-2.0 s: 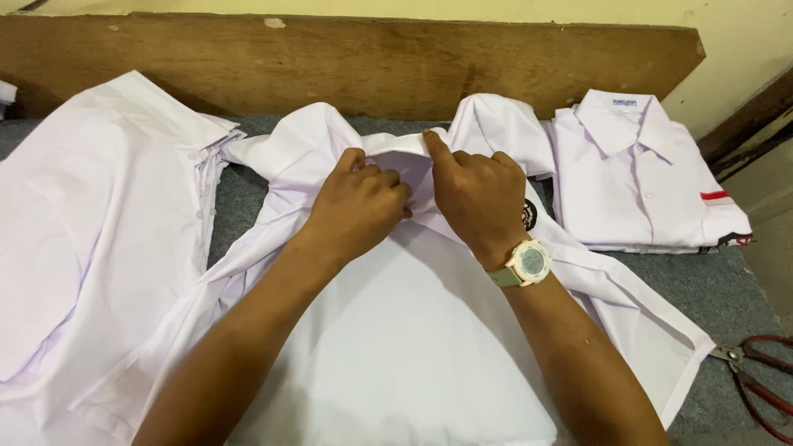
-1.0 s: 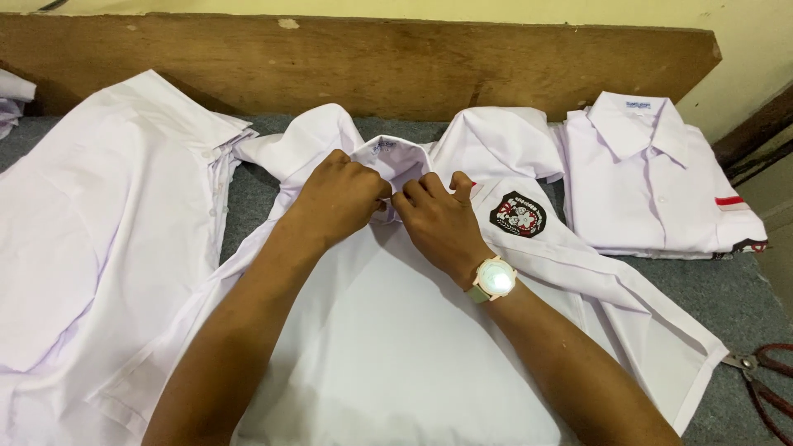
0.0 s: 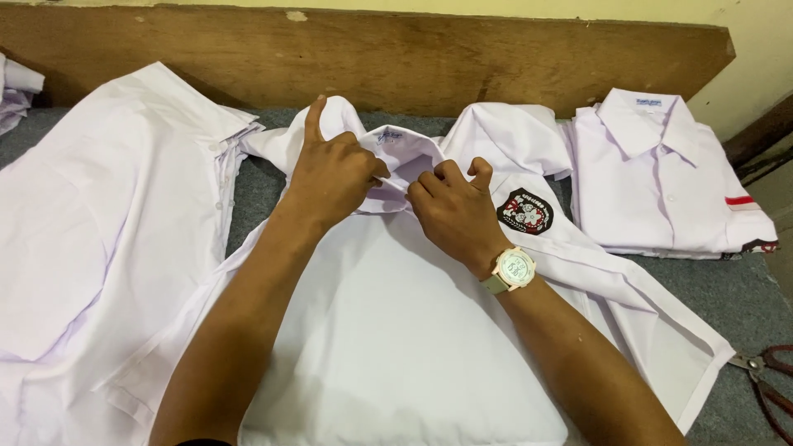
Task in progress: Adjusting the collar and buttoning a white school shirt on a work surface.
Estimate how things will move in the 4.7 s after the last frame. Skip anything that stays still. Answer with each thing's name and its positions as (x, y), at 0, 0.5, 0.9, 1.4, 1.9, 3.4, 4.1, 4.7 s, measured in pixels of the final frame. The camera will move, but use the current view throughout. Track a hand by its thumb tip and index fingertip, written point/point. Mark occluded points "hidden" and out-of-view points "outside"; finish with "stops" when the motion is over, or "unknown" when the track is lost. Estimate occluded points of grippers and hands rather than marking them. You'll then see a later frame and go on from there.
left hand: (375, 177)/(380, 176) (392, 188)/(395, 184) (368, 174)/(369, 168) (383, 152)/(380, 140) (386, 163)/(393, 161) (353, 144)/(373, 124) (392, 167)/(384, 156) (388, 159)/(385, 117)
right hand: (415, 191)/(420, 197) (411, 196)/(415, 200) (414, 196)/(420, 198) (394, 204)/(403, 197) (437, 160)/(445, 162) (443, 198)/(446, 120) (447, 165)/(448, 148) (450, 151)/(457, 121)

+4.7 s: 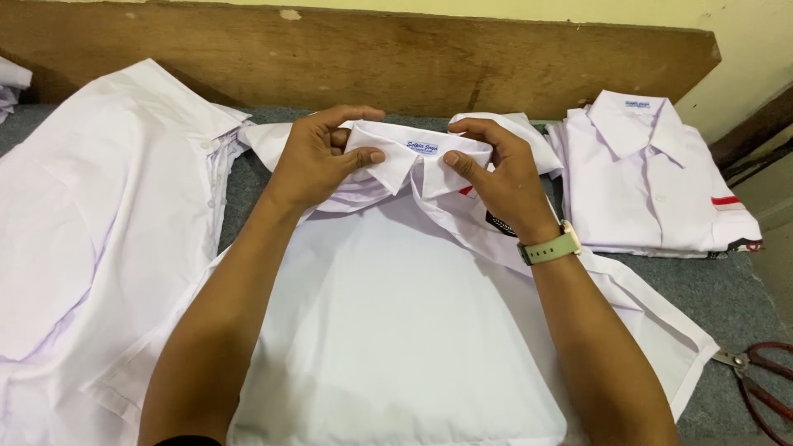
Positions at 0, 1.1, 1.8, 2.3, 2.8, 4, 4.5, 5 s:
left hand: (382, 158)/(380, 115) (409, 182)/(401, 176) (393, 165)/(389, 163) (387, 150)/(391, 149) (401, 190)/(409, 182) (352, 159)/(335, 131) (345, 124)/(357, 110) (360, 169)/(370, 157)
right hand: (444, 149)/(450, 120) (423, 178)/(435, 182) (428, 169)/(464, 117) (426, 189)/(427, 186) (451, 155)/(443, 160) (434, 215)/(448, 185) (433, 181)/(439, 150) (468, 179)/(459, 146)

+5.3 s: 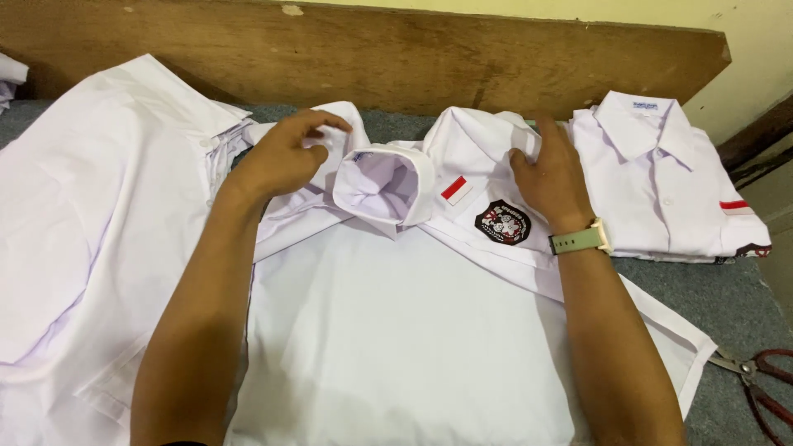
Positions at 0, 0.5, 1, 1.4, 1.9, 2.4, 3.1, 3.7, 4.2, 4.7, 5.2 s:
white school shirt with badge and flag patch: (406, 294) (406, 264) (406, 275) (404, 277) (405, 282) (405, 275) (418, 306) (403, 292) (402, 288) (405, 277) (414, 254)
left hand: (317, 156)/(353, 130) (217, 90)/(217, 106) (255, 111)/(218, 87) (351, 190)/(350, 183) (295, 232)/(283, 213) (187, 340)/(168, 312) (181, 272)/(217, 280) (333, 445)/(342, 415) (357, 232)/(357, 220) (416, 140)/(406, 140) (369, 35)/(359, 63)
right hand: (513, 150)/(529, 120) (610, 126)/(606, 140) (565, 142)/(586, 124) (443, 203)/(443, 191) (493, 238)/(499, 222) (653, 323)/(673, 343) (711, 291)/(714, 284) (544, 386)/(536, 376) (576, 213)/(575, 207) (563, 144)/(567, 135) (722, 37)/(775, 40)

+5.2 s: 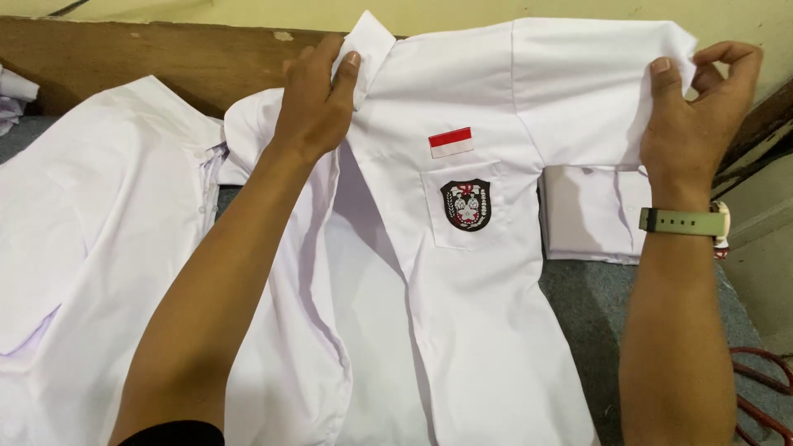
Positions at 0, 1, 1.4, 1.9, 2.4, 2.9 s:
white school shirt with badge and flag patch: (390, 254) (393, 261) (389, 276) (388, 290) (395, 280) (392, 284)
left hand: (349, 57)/(341, 81) (376, 222)/(374, 196) (253, 438)/(285, 433) (58, 324)/(96, 304) outside/(354, 420) outside
right hand: (660, 60)/(702, 61) (536, 291)/(536, 263) outside/(510, 430) (694, 332)/(669, 301) (589, 396)/(571, 362) outside/(453, 443)

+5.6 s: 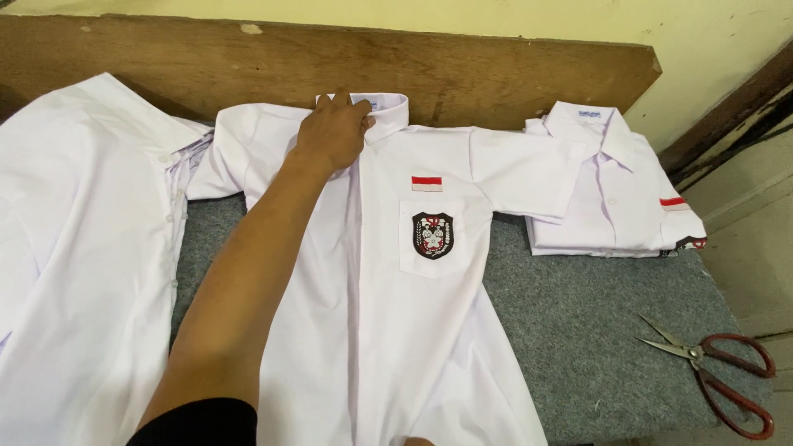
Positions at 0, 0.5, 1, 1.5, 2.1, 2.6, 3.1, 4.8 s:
white school shirt with badge and flag patch: (362, 275) (370, 275) (375, 276) (376, 275) (383, 271) (380, 274) (378, 266) (381, 283)
left hand: (366, 119)/(364, 120) (370, 121)/(366, 127) (326, 103)/(319, 77) (234, 153)/(228, 145) (183, 125)/(167, 127) (364, 185)/(351, 166) (393, 214)/(383, 183) outside/(379, 416)

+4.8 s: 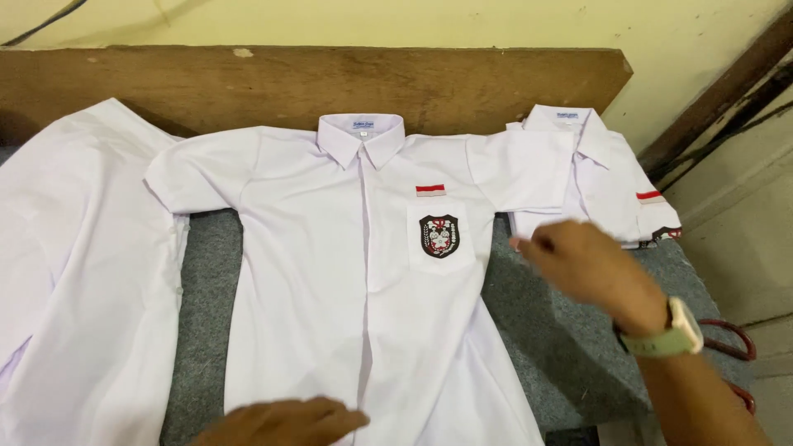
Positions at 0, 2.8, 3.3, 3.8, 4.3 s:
left hand: outside/(368, 408) outside/(370, 443) outside outside (349, 194)/(360, 184)
right hand: (513, 243)/(550, 266) (445, 442)/(429, 431) outside outside (367, 200)/(374, 202)

